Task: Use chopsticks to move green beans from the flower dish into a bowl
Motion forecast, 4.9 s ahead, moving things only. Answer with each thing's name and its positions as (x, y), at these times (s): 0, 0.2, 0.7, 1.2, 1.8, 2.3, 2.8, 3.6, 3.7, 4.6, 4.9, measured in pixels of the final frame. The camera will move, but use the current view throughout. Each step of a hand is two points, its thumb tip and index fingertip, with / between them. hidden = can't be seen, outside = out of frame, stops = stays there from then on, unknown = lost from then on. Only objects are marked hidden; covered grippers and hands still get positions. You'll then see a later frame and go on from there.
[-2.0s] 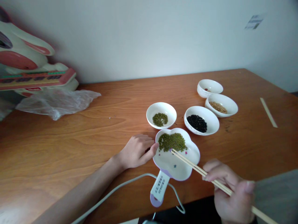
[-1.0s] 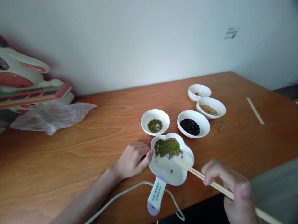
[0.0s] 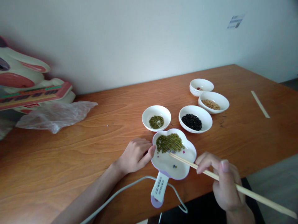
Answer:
pair of wooden chopsticks: (210, 175) (209, 176) (207, 174) (207, 175) (207, 147) (225, 187) (225, 176) (222, 173) (221, 173) (219, 162) (206, 138)
right hand: (227, 164)/(202, 177) (235, 173)/(199, 176) (224, 165)/(197, 175) (223, 164)/(197, 177) (234, 136)/(193, 143) (238, 167)/(216, 189) (248, 167)/(215, 178) (233, 157)/(210, 174) (233, 157)/(210, 174) (279, 166)/(209, 164) (234, 122)/(188, 138)

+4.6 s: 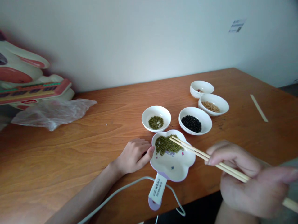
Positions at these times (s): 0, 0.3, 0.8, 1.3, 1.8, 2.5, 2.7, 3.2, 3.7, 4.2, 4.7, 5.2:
pair of wooden chopsticks: (219, 165) (207, 141) (217, 160) (208, 157) (202, 153) hidden hidden hidden (218, 146) (207, 137) (211, 153) (214, 155)
left hand: (155, 149)/(148, 158) (155, 148)/(149, 158) (150, 144)/(145, 157) (141, 168)/(142, 166) (155, 170)/(150, 154) (153, 176)/(148, 156) (158, 180)/(150, 158) (162, 183)/(151, 162) (147, 179)/(152, 167) (132, 165)/(140, 164) (150, 161)/(149, 176) (148, 157)/(149, 158)
right hand: (281, 171)/(209, 167) (237, 125)/(188, 139) (238, 150)/(206, 161) (210, 153)/(200, 152) (199, 153)/(193, 145) unknown

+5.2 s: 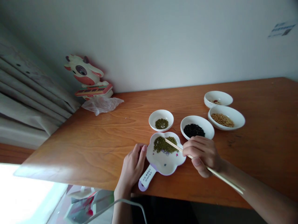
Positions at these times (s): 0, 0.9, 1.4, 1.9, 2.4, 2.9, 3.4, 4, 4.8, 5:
pair of wooden chopsticks: (197, 161) (192, 161) (188, 163) (193, 168) (203, 150) (197, 154) (198, 154) (202, 156) (191, 159) (193, 175)
left hand: (146, 148)/(148, 151) (152, 152)/(156, 153) (152, 154)/(149, 165) (152, 153)/(149, 165) (151, 155)/(149, 167) (151, 154)/(150, 166) stops
right hand: (192, 158)/(185, 159) (196, 158)/(183, 163) (187, 158)/(182, 167) (191, 165)/(186, 171) (203, 143)/(193, 153) (200, 148)/(190, 156) (198, 146)/(189, 156) (220, 156)/(196, 158) (207, 166)/(188, 161) (203, 183)/(190, 179)

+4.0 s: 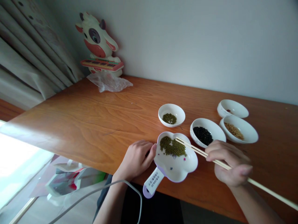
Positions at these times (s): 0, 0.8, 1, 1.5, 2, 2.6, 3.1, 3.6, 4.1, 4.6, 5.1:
pair of wooden chopsticks: (219, 163) (206, 163) (204, 179) (206, 178) (207, 173) (201, 178) (200, 185) (200, 178) (193, 175) (201, 171) (192, 170)
right hand: (247, 169)/(208, 163) (229, 176)/(199, 163) (221, 192)/(197, 182) (226, 194)/(200, 184) (212, 178)/(197, 173) (205, 183)/(191, 179) (216, 210)/(194, 191) (215, 196)/(195, 184) (201, 192)/(187, 179) (214, 187)/(194, 177) (194, 175)/(184, 171)

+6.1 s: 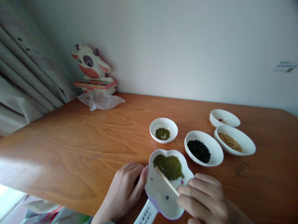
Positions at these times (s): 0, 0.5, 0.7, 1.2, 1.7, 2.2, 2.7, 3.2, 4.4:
pair of wooden chopsticks: (188, 207) (202, 204) (194, 200) (195, 199) (195, 207) (201, 208) (209, 194) (208, 192) (206, 184)
right hand: outside/(179, 209) outside/(196, 211) (204, 213)/(186, 203) (203, 215)/(187, 202) (200, 222)/(184, 206) (208, 216)/(189, 204) (220, 201)/(194, 191) (227, 198)/(195, 191) (223, 180)/(196, 185)

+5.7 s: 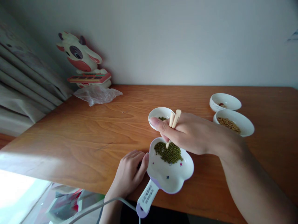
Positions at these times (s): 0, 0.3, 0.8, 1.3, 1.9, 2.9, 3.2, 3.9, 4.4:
pair of wooden chopsticks: (172, 131) (169, 134) (167, 135) (175, 127) (177, 128) (182, 121) (181, 121) (180, 125) hidden
right hand: (149, 126)/(175, 145) (148, 123)/(179, 149) (148, 127)/(172, 147) (156, 117)/(176, 138) (161, 123)/(178, 135) (163, 111)/(185, 134) (160, 111)/(186, 136) (161, 115)/(183, 139) unknown

